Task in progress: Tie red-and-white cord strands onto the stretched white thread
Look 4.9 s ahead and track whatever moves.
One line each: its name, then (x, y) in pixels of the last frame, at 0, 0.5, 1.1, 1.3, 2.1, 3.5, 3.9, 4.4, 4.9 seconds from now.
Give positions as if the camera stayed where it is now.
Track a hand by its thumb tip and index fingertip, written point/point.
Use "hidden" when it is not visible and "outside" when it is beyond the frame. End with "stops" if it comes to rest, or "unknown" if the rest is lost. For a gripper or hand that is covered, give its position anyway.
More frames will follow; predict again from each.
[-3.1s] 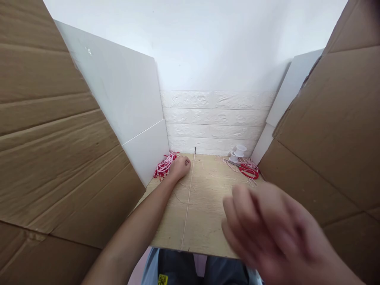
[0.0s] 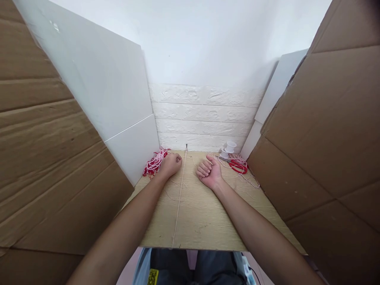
right hand: (206, 157)/(212, 169) (205, 168)/(209, 167) (201, 167)/(204, 163) (201, 164)/(200, 160) (201, 161)/(196, 156) (196, 158)/(186, 161) (193, 162)/(185, 162) (190, 165)/(188, 160) (191, 164)/(190, 160)

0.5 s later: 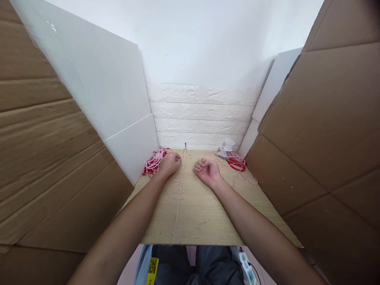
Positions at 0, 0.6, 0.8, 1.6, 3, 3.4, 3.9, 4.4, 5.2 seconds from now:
right hand: (203, 167)/(208, 166) (200, 166)/(202, 162) (200, 163)/(199, 159) (200, 160)/(194, 155) (195, 157)/(185, 160) (192, 161)/(184, 161) (189, 164)/(187, 159) stops

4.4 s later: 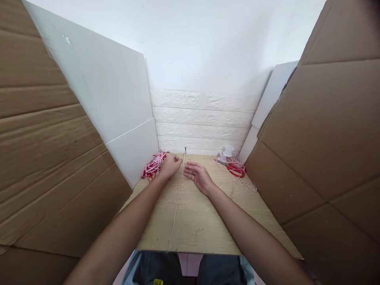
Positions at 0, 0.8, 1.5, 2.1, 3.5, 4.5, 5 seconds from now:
left hand: (181, 160)/(179, 163) (184, 161)/(181, 166) (189, 162)/(188, 165) (180, 159)/(176, 162) (177, 162)/(175, 165) (177, 162)/(175, 165) (176, 158)/(176, 160)
right hand: (189, 167)/(189, 163) (190, 167)/(190, 163) (194, 164)/(189, 161) (197, 162)/(194, 157) (190, 180)/(188, 184) (196, 169)/(192, 169) (191, 175)/(191, 167)

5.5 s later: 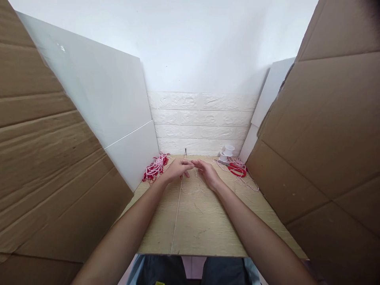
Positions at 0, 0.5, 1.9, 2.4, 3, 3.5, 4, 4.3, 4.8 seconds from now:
left hand: (195, 166)/(196, 168) (194, 164)/(194, 167) (190, 162)/(190, 166) (190, 163)/(191, 167) (186, 161)/(186, 165) (186, 162)/(188, 167) stops
right hand: (198, 160)/(191, 161) (196, 164)/(190, 168) (199, 166)/(196, 165) (192, 168)/(189, 163) (200, 165)/(198, 165) (195, 167)/(194, 158) (195, 164)/(194, 166) (194, 166)/(194, 158) (192, 167)/(190, 169)

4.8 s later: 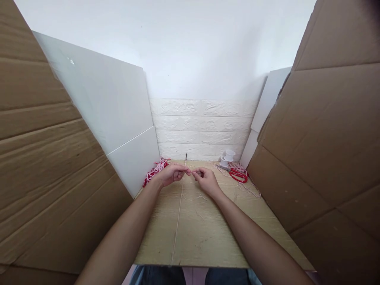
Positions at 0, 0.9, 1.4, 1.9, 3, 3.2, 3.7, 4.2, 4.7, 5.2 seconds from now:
thin pale pink cord strand: (191, 172) (190, 172) (189, 172) (190, 172) (192, 171) (185, 178) stops
left hand: (188, 168)/(190, 173) (189, 170)/(191, 174) (189, 171)/(191, 176) (188, 170)/(190, 175) (189, 175)/(190, 170) (188, 174)/(189, 169) (187, 175)/(189, 168) (186, 179)/(189, 164) (183, 166)/(184, 164) (182, 170)/(181, 172)
right hand: (193, 172)/(191, 174) (192, 173)/(190, 172) (192, 173)/(189, 172) (193, 174)/(190, 170) (194, 171)/(193, 173) (181, 184)/(184, 193) (190, 182)/(196, 189) (188, 179)/(186, 179) (191, 185)/(192, 187) (191, 190)/(190, 192)

